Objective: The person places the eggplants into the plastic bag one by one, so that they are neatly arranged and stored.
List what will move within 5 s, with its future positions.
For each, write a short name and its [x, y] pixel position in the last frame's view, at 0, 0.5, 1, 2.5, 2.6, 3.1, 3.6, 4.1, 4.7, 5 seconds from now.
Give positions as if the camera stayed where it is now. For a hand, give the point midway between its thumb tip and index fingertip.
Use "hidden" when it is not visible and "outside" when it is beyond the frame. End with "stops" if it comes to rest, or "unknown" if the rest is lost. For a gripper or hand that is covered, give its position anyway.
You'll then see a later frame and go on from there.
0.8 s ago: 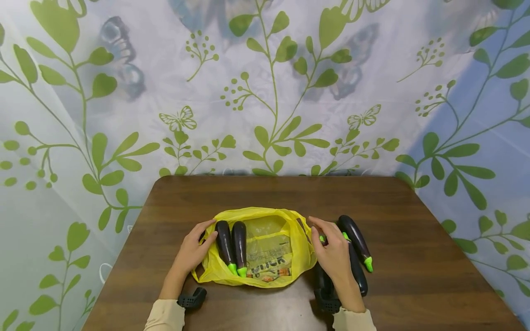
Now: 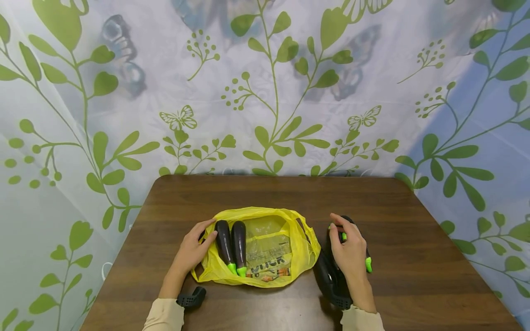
dark purple eggplant with green stem: [356, 234] [356, 234] [355, 234] [360, 234] [360, 234] [359, 233] [358, 232] [359, 230] [361, 224] [359, 222]
right hand: [337, 222] [350, 221] [357, 225] [366, 231] [368, 230] [366, 232] [368, 233] [368, 231] [368, 225] [366, 224]

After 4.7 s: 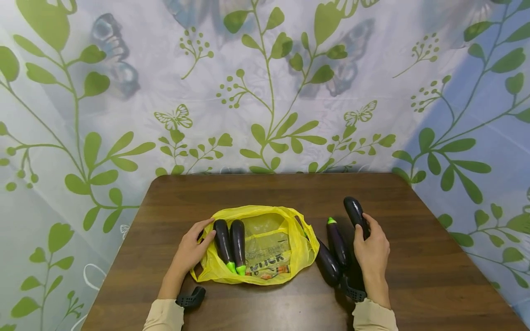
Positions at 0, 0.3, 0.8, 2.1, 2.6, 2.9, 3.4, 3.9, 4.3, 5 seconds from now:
dark purple eggplant with green stem: [359, 219] [357, 217] [351, 215] [336, 213] [328, 214] [323, 215] [315, 217] [305, 220] [296, 222] [284, 227]
right hand: [366, 220] [365, 220] [359, 219] [343, 216] [335, 218] [329, 219] [322, 222] [312, 224] [304, 226] [292, 232]

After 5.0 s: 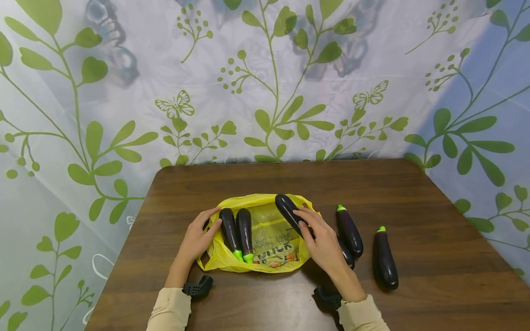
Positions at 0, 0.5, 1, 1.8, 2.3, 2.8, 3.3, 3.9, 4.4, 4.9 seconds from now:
dark purple eggplant with green stem: [291, 214] [285, 220] [281, 226] [274, 228] [267, 233] [259, 236] stops
right hand: [300, 219] [293, 224] [286, 231] [280, 232] [274, 239] [269, 247] [269, 249] [273, 246] [280, 240] [290, 232]

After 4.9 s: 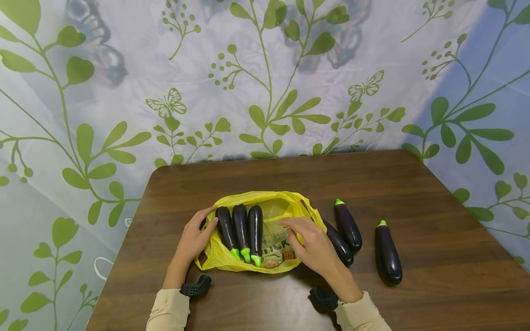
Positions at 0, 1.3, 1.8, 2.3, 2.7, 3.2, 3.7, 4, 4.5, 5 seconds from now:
dark purple eggplant with green stem: [348, 224] [348, 224] [348, 224] [348, 224] [348, 224] [348, 224] [345, 221] [346, 220] [347, 217] [343, 214]
right hand: [288, 229] [313, 212] [322, 208] [330, 207] [333, 207] [339, 207] [342, 208] stops

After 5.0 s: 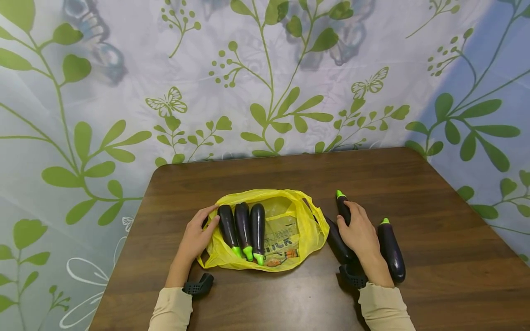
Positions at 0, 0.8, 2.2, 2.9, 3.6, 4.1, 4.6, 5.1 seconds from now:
dark purple eggplant with green stem: [346, 213] [346, 212] [340, 207] [335, 207] [327, 208] [317, 211] [316, 211] [310, 213]
right hand: [347, 209] [348, 208] [343, 204] [339, 205] [332, 207] [322, 210] [319, 210] [311, 214]

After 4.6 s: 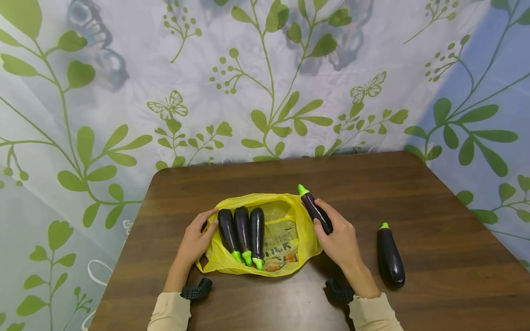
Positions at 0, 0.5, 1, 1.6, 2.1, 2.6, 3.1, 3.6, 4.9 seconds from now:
dark purple eggplant with green stem: [315, 210] [309, 211] [302, 215] [300, 219] [297, 218] [291, 225] [287, 230] [279, 234] [271, 233]
right hand: [319, 211] [311, 216] [302, 225] [297, 231] [296, 229] [288, 237] [285, 243] [284, 245] [281, 246]

